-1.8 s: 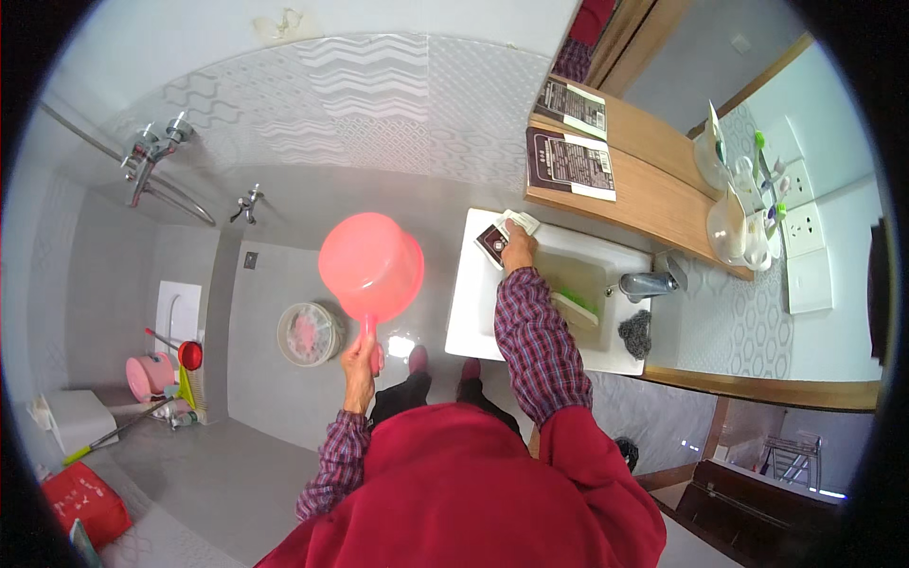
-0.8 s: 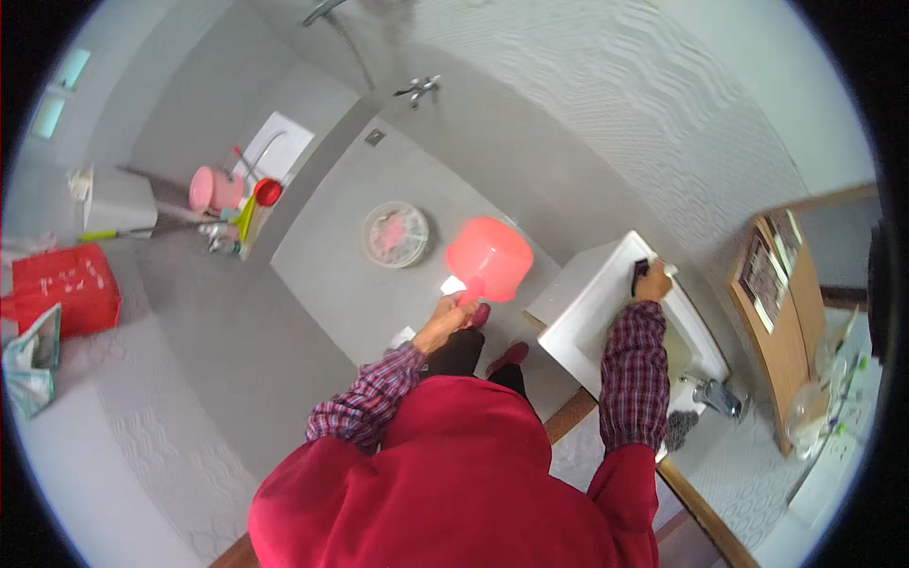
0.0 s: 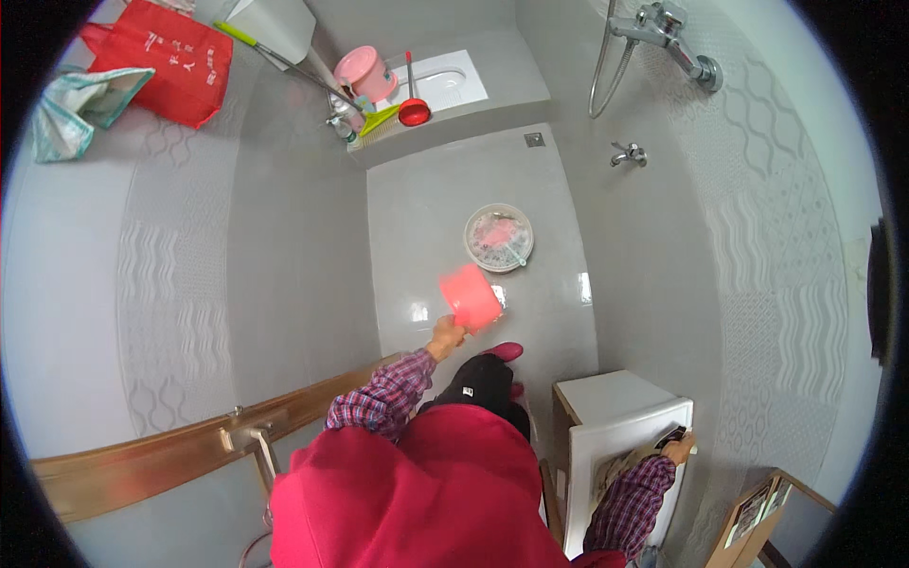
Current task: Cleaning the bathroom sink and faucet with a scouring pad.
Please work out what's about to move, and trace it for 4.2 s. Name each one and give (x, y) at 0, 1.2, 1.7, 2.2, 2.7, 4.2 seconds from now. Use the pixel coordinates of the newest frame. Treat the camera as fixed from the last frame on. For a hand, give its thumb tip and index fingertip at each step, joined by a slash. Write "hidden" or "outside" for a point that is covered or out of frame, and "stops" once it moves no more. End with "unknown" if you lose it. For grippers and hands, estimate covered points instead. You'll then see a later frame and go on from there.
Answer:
pink plastic water scoop: (470, 298) (444, 90) (443, 87) (447, 98) stops
small brown and white sachets: (672, 439) hidden hidden (621, 481) (639, 435) (659, 402)
left hand: (467, 326)/(466, 322) (432, 149)/(431, 127) (435, 135)/(423, 116) (442, 176)/(448, 171) (634, 400)/(648, 386) (654, 393)/(649, 400)
right hand: (682, 429)/(678, 428) (682, 507)/(686, 509) (671, 544)/(676, 556) (623, 475)/(637, 483) (652, 439)/(656, 436) (675, 407)/(671, 408)

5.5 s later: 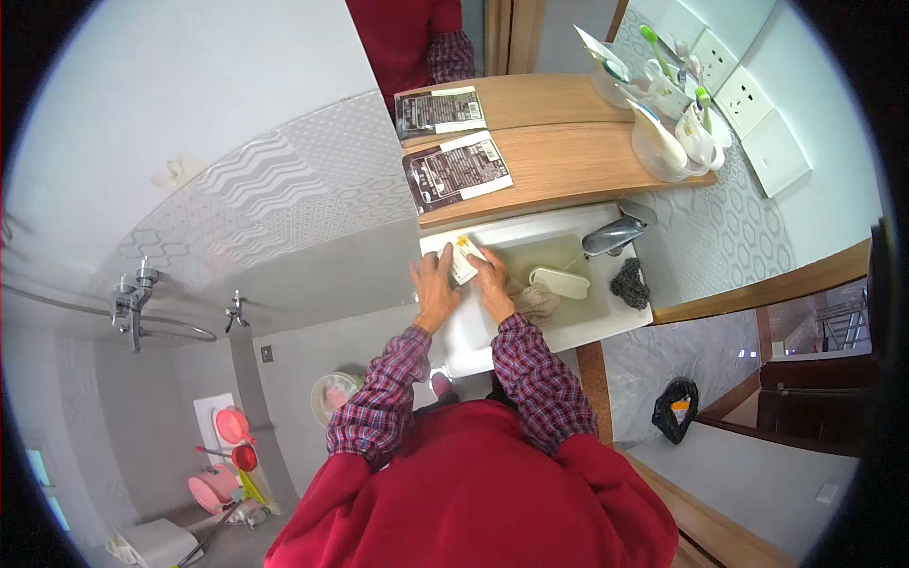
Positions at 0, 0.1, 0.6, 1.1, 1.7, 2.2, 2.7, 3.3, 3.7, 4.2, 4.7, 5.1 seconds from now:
small brown and white sachets: (463, 258) (461, 258) (463, 254) (438, 279) (432, 286) (434, 287) (438, 291) (432, 295) (433, 293) (423, 300) stops
steel wool scouring pad: (629, 284) (629, 284) (629, 284) (629, 284) (629, 284) (609, 278) hidden hidden hidden hidden hidden (429, 243)
left hand: (457, 289)/(447, 245) (451, 287)/(448, 243) (451, 278)/(460, 257) (447, 300)/(443, 280) (446, 312)/(425, 282) (446, 314)/(424, 283) (449, 317)/(430, 285) (443, 318)/(423, 290) (445, 308)/(424, 286) (435, 314)/(414, 297) stops
right hand: (474, 254)/(472, 248) (472, 258)/(468, 249) (502, 220)/(503, 224) (508, 225)/(515, 223) (499, 278)/(508, 267) (601, 292)/(615, 276) (482, 243)/(490, 233) (465, 246)/(471, 238) (461, 244)/(465, 239) (453, 248)/(461, 237) (442, 251)/(452, 241) (427, 253)/(432, 243)

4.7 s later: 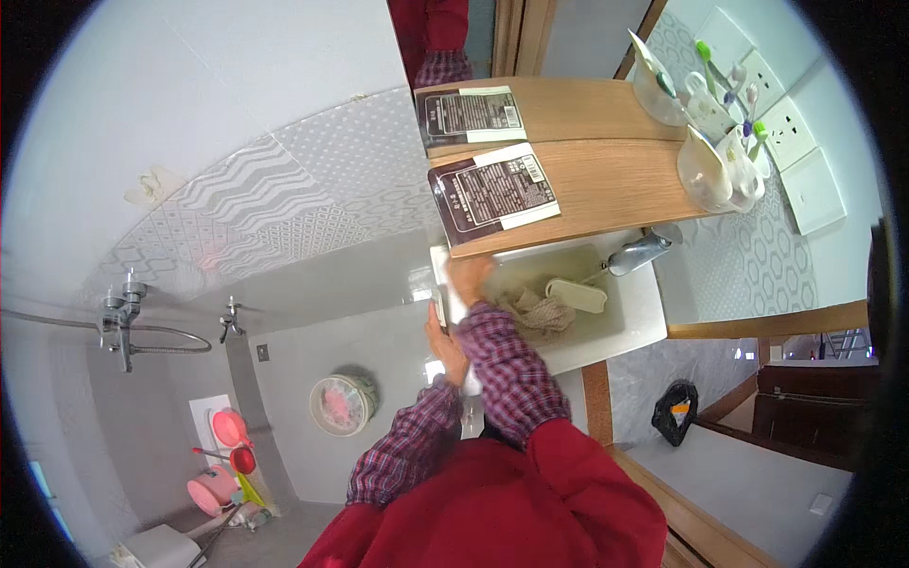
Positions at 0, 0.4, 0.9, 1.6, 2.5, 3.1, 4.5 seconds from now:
small brown and white sachets: (439, 308) (433, 309) (439, 306) (418, 302) (418, 307) (417, 302) (432, 304)
steel wool scouring pad: hidden (439, 247) (621, 239) (576, 230) (559, 236) (585, 226) (605, 296)
left hand: (450, 324)/(431, 306) (445, 323)/(427, 306) (446, 322)/(434, 302) (430, 324)/(422, 306) (421, 322)/(430, 320) (424, 320)/(412, 307) (444, 320)/(424, 299)
right hand: (451, 254)/(463, 244) (436, 257)/(441, 245) (570, 228)/(589, 221) (527, 235)/(536, 226) (514, 243)/(520, 234) (542, 235)/(550, 227) (573, 297)/(577, 283)

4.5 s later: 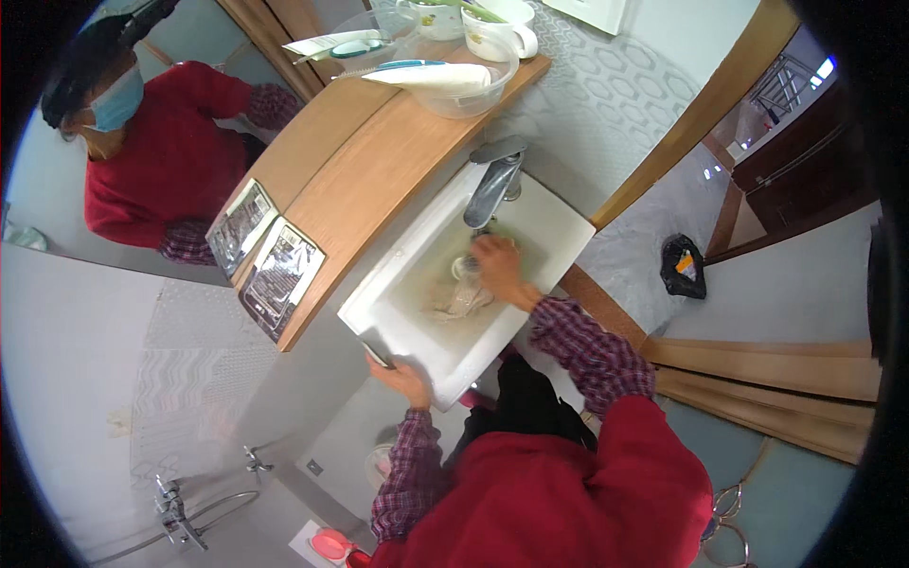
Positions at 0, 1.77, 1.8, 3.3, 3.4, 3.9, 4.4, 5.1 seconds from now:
steel wool scouring pad: (479, 257) (548, 193) (554, 196) (523, 212) (502, 245) (581, 235) (505, 303) (486, 344)
right hand: (482, 264)/(475, 250) (554, 217)/(550, 201) (557, 215)/(553, 199) (530, 235)/(519, 220) (521, 263)/(508, 250) (592, 253)/(584, 234) (519, 309)/(509, 293) (508, 349)/(486, 346)

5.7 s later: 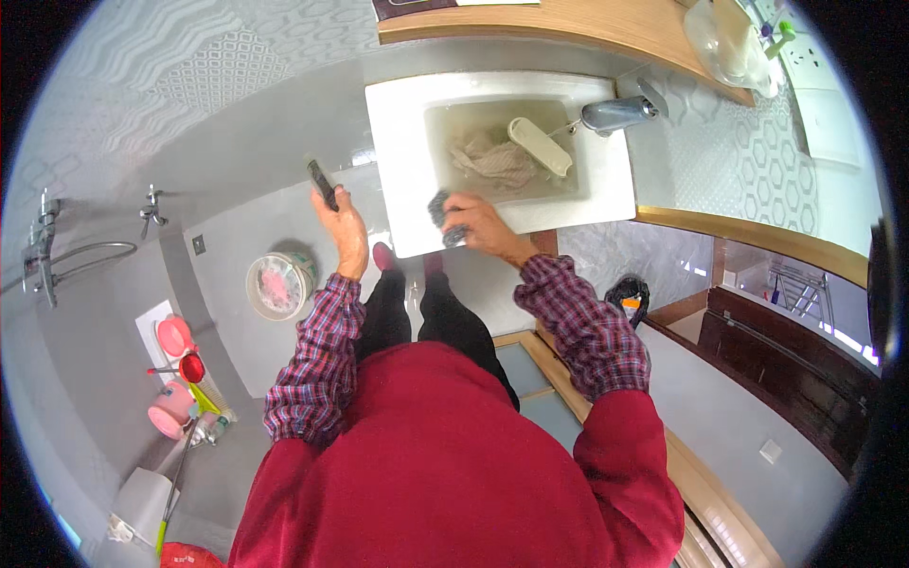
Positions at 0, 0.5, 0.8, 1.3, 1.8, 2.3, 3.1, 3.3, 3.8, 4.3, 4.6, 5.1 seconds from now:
small brown and white sachets: (322, 185) (301, 213) (306, 204) (314, 205) (330, 209) (317, 215) (317, 208) (324, 205) (330, 204) (335, 201) (332, 201) (333, 209)
steel wool scouring pad: (446, 217) (457, 207) (495, 219) (410, 121) (385, 102) (380, 119) (405, 176) (388, 93) (456, 120) (409, 159) (391, 112) (377, 106)
left hand: (341, 187)/(326, 181) (320, 216)/(312, 213) (327, 207)/(310, 203) (333, 212)/(328, 206) (349, 217)/(337, 210) (332, 219)/(316, 216) (327, 218)/(327, 212) (333, 215)/(332, 208) (343, 211)/(343, 203) (347, 211)/(347, 206) (345, 211)/(344, 205) (344, 222)/(343, 215)
right hand: (462, 236)/(454, 228) (476, 223)/(461, 218) (509, 236)/(496, 232) (422, 132)/(408, 123) (385, 116)/(393, 101) (390, 127)/(386, 112) (412, 186)/(404, 170) (396, 107)/(393, 93) (462, 130)/(453, 109) (423, 184)/(400, 163) (402, 119)/(390, 101) (387, 117)/(391, 97)

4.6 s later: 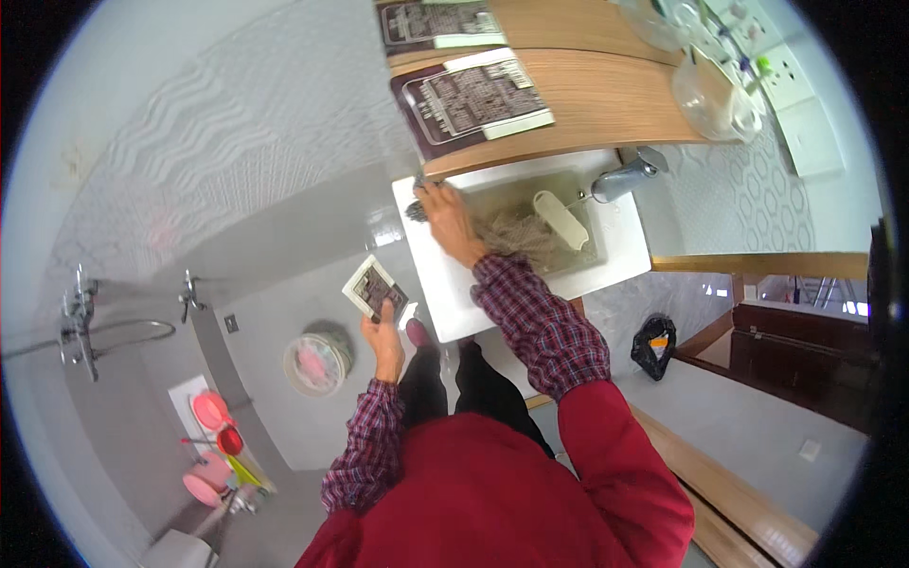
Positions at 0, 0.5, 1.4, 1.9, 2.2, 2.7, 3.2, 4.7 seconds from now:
small brown and white sachets: (375, 290) (376, 297) (395, 254) (414, 246) (416, 248) stops
steel wool scouring pad: (422, 202) (408, 195) (442, 190) (454, 192) (481, 206) (481, 206) (481, 206) (489, 190)
left hand: (388, 300)/(386, 293) (387, 309)/(385, 302) (405, 269)/(401, 259) (417, 253)/(415, 246) (420, 258)/(411, 252) (419, 259)/(411, 255) stops
right hand: (433, 207)/(420, 191) (418, 206)/(420, 185) (441, 213)/(444, 175) (451, 221)/(448, 193) (502, 226)/(504, 213) (637, 172)/(652, 152) (638, 162)/(650, 148) (491, 188)/(499, 173)

